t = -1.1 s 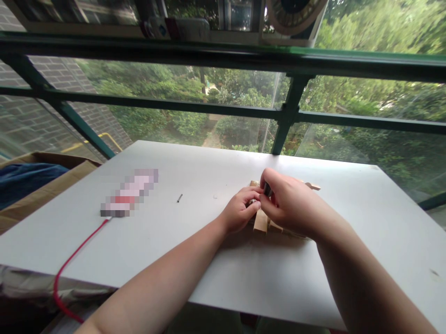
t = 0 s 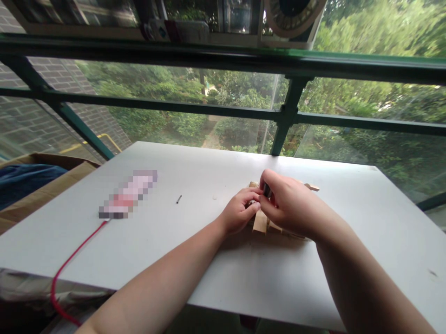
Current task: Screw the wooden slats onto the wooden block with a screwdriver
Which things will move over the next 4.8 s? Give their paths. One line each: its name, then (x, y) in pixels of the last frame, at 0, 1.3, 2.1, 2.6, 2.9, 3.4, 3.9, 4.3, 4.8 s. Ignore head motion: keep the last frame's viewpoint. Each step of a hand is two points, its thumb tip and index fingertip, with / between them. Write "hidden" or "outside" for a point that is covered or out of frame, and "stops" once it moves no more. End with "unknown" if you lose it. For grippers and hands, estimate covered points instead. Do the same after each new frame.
right hand: (267, 199)/(267, 194) (266, 200)/(265, 195) (271, 192)/(276, 193) (268, 192)/(278, 193) (265, 191)/(277, 194) (263, 191)/(274, 195) (275, 188)/(259, 177) (278, 187)/(263, 180) (274, 189)/(263, 181)

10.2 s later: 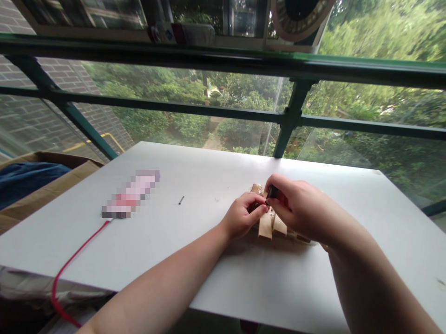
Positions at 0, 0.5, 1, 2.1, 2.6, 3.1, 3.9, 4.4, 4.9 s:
right hand: (274, 202)/(273, 198) (267, 200)/(276, 200) (275, 201)/(260, 198) (267, 197)/(270, 197) (273, 204)/(258, 190) (268, 202)/(271, 200) (276, 199)/(262, 195) (270, 203)/(276, 201) (271, 203)/(266, 199)

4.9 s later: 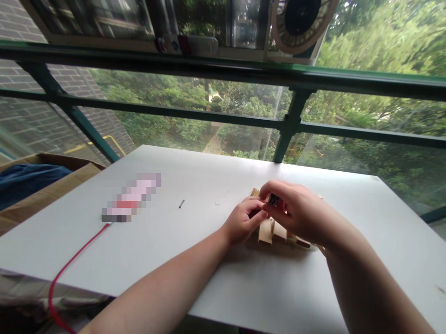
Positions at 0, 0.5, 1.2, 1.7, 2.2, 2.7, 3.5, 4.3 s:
small black screwdriver: (272, 200) (268, 203) (271, 205) (271, 203) (268, 206) (263, 205) (259, 211) (270, 205)
right hand: (271, 208)/(265, 204) (276, 209)/(260, 206) (269, 212)/(271, 208) (271, 209)/(266, 209) (274, 214)/(265, 211) (268, 213)/(263, 211) (265, 217)/(263, 217) (276, 210)/(274, 213)

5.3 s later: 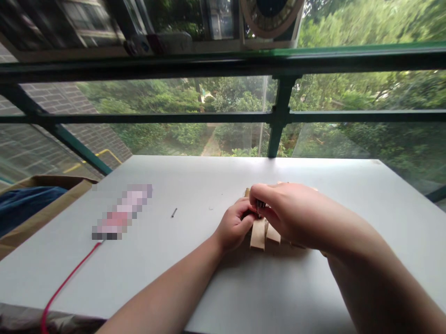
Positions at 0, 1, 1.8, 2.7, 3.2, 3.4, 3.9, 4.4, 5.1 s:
small black screwdriver: (259, 204) (266, 192) (263, 197) (260, 206) (251, 208) (252, 202) hidden hidden (259, 196)
left hand: (253, 216)/(258, 218) (254, 216)/(260, 201) (252, 216)/(259, 207) (253, 217)/(260, 211) (249, 209)/(250, 199) (249, 195)/(247, 185) (259, 202)/(260, 193) (259, 200)/(261, 195) (262, 201)/(264, 192)
right hand: (269, 214)/(267, 212) (258, 196)/(273, 197) (265, 204)/(259, 202) (258, 208)/(258, 207) (260, 213)/(253, 213) (260, 206)/(252, 206) (260, 208)/(248, 206) (260, 209)/(250, 207) (263, 201)/(258, 202)

